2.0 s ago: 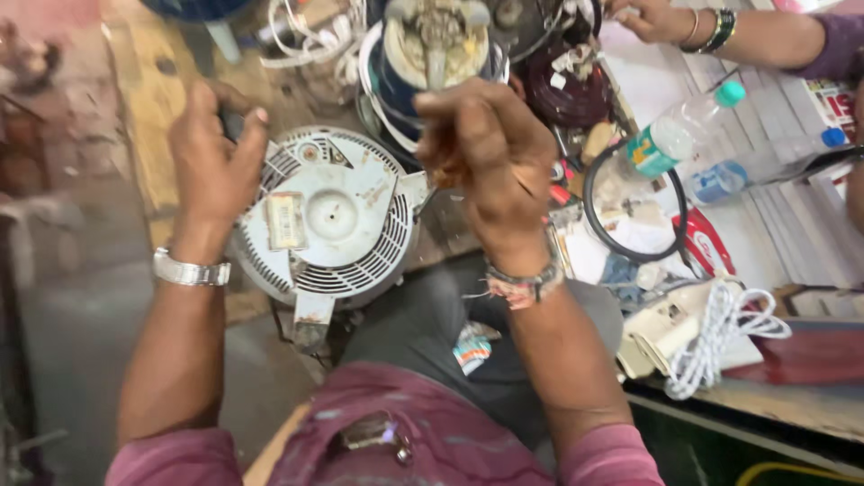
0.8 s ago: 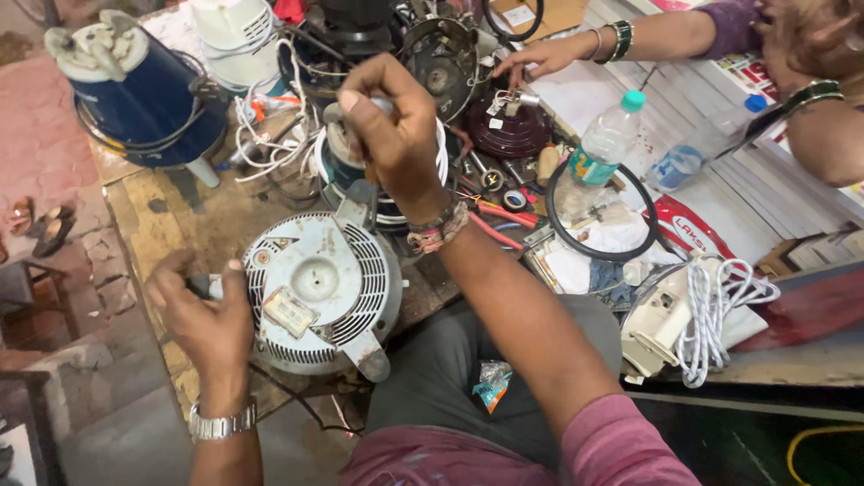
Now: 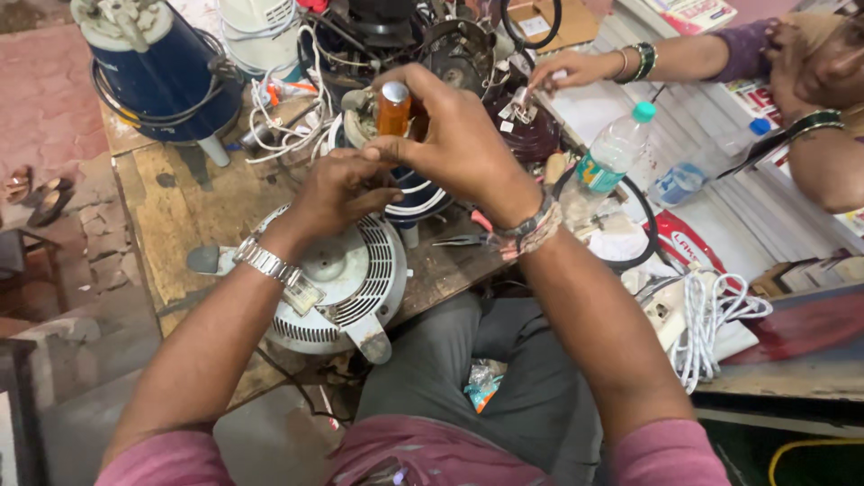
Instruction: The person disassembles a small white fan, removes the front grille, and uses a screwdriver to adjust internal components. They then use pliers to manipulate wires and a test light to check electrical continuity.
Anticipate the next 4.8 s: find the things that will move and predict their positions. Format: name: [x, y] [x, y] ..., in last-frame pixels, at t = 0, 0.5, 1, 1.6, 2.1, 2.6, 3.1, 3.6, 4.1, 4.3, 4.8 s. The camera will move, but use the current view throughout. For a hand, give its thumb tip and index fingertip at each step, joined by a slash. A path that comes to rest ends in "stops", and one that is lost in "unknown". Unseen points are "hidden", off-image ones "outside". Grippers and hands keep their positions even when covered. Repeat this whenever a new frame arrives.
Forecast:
orange-handled screwdriver: [391, 128] [380, 161] [380, 166] [403, 159] [421, 178] [409, 162] [371, 154] [375, 163] [363, 158] [377, 160] [422, 151]
left hand: [394, 197]/[390, 186] [366, 206]/[371, 187] [369, 211]/[377, 187] [372, 216]/[377, 196] [384, 216]/[389, 198] [378, 222]/[390, 205] [364, 213]/[369, 190] [360, 216]/[370, 198] [362, 216]/[372, 193] [373, 218]/[376, 204] [391, 218]/[399, 191]
right hand: [375, 151]/[388, 87] [366, 192]/[383, 160] [368, 198]/[379, 179] [379, 198]/[382, 179] [386, 200]/[393, 185] [382, 194]/[390, 185] [364, 194]/[377, 177] [363, 201]/[379, 176] [363, 200]/[372, 178] [375, 200]/[381, 180] [393, 192]/[398, 177]

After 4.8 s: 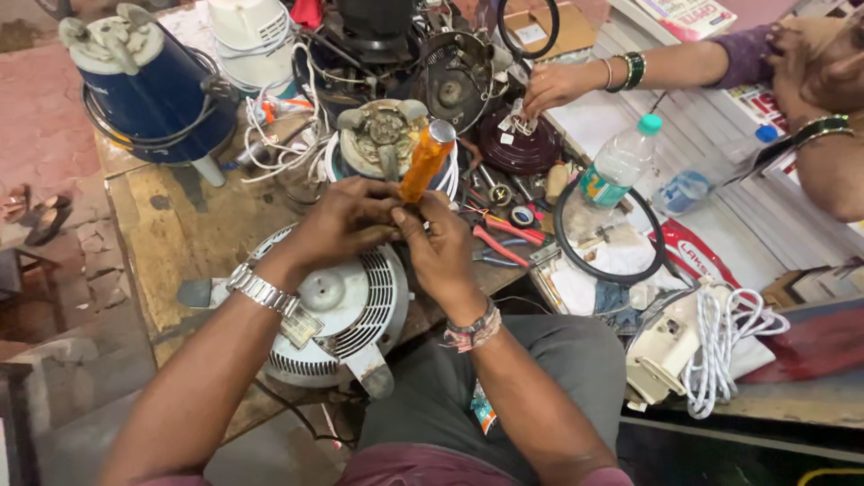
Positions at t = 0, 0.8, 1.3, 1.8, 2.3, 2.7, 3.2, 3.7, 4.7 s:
orange-handled screwdriver: [421, 170] [435, 156] [461, 191] [405, 234] [402, 244] [397, 242] [342, 257] [323, 267] [271, 294]
left hand: [391, 238]/[399, 211] [383, 244]/[391, 225] [393, 242]/[394, 234] [402, 242]/[382, 245] [399, 243]/[378, 250] [403, 245]/[385, 243] [379, 232]/[397, 184] [383, 252]/[381, 246] [325, 328]/[334, 299]
right hand: [393, 213]/[397, 197] [408, 202]/[403, 180] [412, 251]/[419, 228] [365, 295]/[365, 261] [356, 300]/[358, 263] [354, 300]/[357, 266] [306, 355]/[331, 222] [248, 313]/[240, 315] [251, 311]/[204, 200]

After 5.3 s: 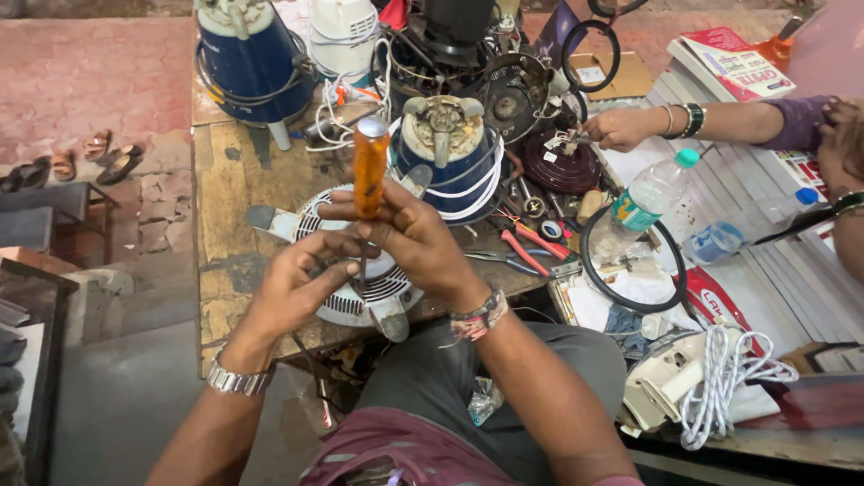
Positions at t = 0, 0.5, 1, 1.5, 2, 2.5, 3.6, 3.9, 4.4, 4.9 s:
orange-handled screwdriver: [367, 186] [343, 185] [355, 196] [361, 189] [373, 189] [397, 123] [353, 111] [345, 108] [308, 93] [334, 146]
left hand: [356, 271]/[362, 254] [364, 269]/[358, 238] [370, 269]/[361, 239] [377, 280]/[371, 241] [373, 281]/[377, 252] [330, 199]/[334, 184] [349, 196]/[353, 176] [345, 196]/[342, 185] [345, 197]/[339, 192] [356, 191]/[358, 170]
right hand: [365, 228]/[346, 187] [347, 246]/[348, 216] [345, 255]/[343, 230] [353, 244]/[348, 221] [363, 245]/[350, 222] [374, 158]/[370, 149] [340, 152]/[348, 140] [317, 128]/[346, 74] [301, 29]/[293, 110] [301, 103]/[304, 79]

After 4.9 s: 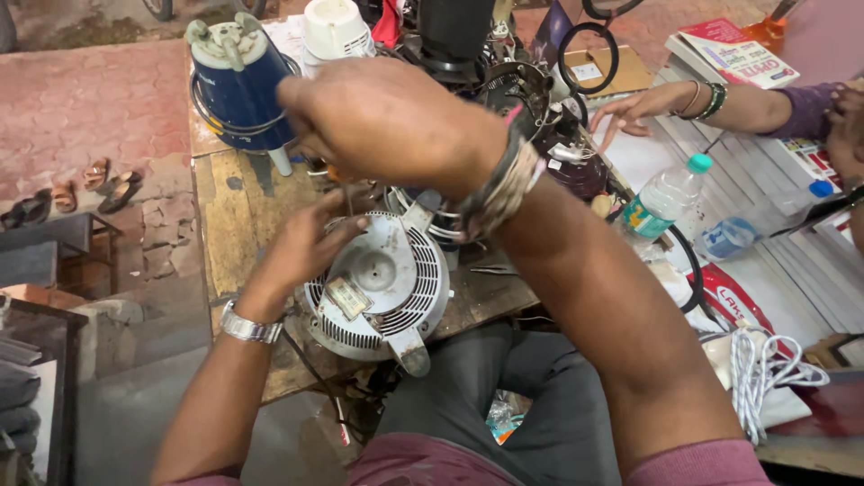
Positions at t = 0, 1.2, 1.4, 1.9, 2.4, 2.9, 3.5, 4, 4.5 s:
orange-handled screwdriver: [343, 186] [318, 147] [308, 145] [325, 138] [326, 133] [337, 118] [324, 129] stops
left hand: [365, 221]/[364, 198] [361, 210]/[367, 200] [360, 210]/[362, 198] [353, 210]/[350, 198] [349, 208]/[350, 203] [353, 209]/[352, 194] [360, 207]/[361, 193] stops
right hand: [307, 146]/[309, 121] [350, 178]/[339, 159] [337, 186]/[334, 171] [331, 190]/[332, 178] [334, 184]/[336, 169] [342, 177]/[334, 161] [341, 175]/[345, 166] [345, 174]/[336, 156] [335, 178]/[342, 160]

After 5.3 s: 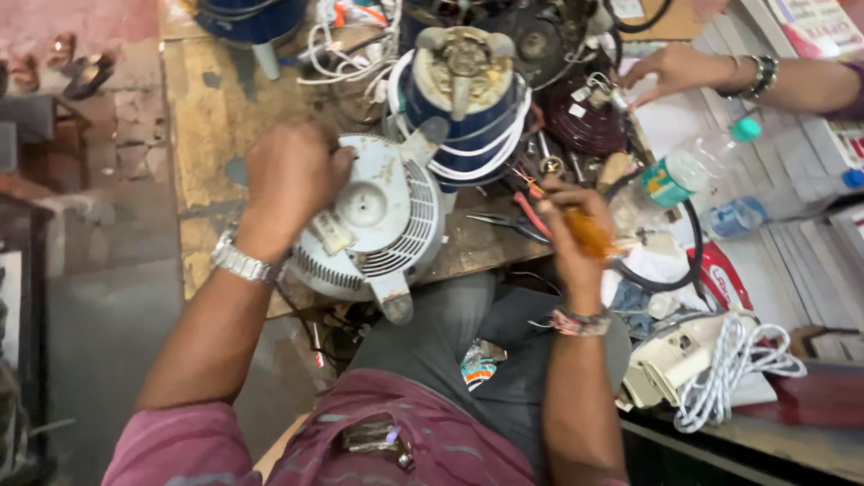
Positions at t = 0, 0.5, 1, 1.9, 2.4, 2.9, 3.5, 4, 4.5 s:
orange-handled screwdriver: [581, 227] [468, 233] [477, 223] stops
white vented grille cover with three legs: [365, 213] [365, 213] [362, 213] [358, 184] [336, 135] [306, 95] [309, 103] [308, 107] [305, 96]
left hand: [349, 153]/[331, 150] [317, 164]/[292, 136] [267, 185]/[257, 169] [246, 141]/[244, 136] [204, 98]/[221, 114] [189, 92]/[229, 80] [192, 92]/[230, 86] [192, 85]/[219, 86] [196, 101]/[227, 84]
right hand: [543, 203]/[554, 197] [477, 222]/[472, 199] [459, 249]/[467, 238] [401, 261]/[419, 217] [474, 204]/[498, 157] unknown

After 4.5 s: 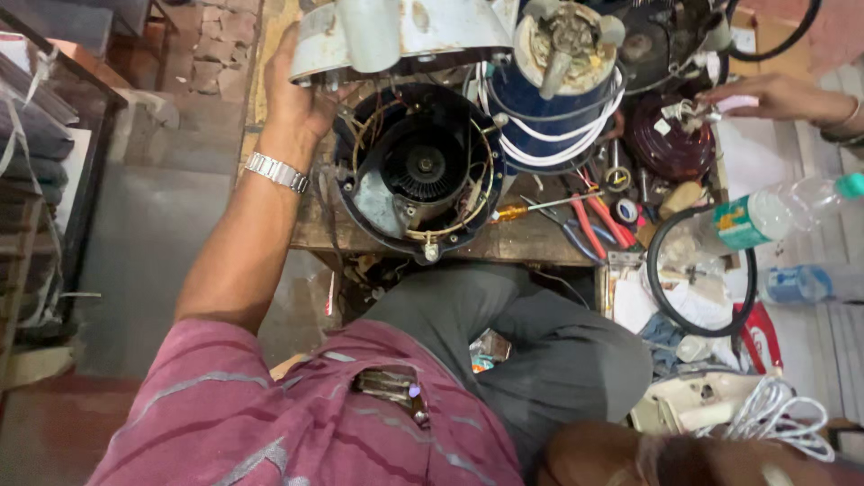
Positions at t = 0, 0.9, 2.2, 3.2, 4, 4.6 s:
white vented grille cover with three legs: [402, 32] [398, 35] [390, 37] [387, 51] [387, 55] [371, 65]
left hand: [294, 14]/[327, 6] [288, 2]/outside [283, 11]/[310, 12] [279, 23]/[317, 18] [283, 14]/[321, 19] [286, 20]/[316, 24]
right hand: [834, 392]/outside [492, 288]/[504, 263] [426, 287]/[429, 251] [496, 218]/[502, 201] [490, 193]/[486, 210] [493, 196]/[490, 216]

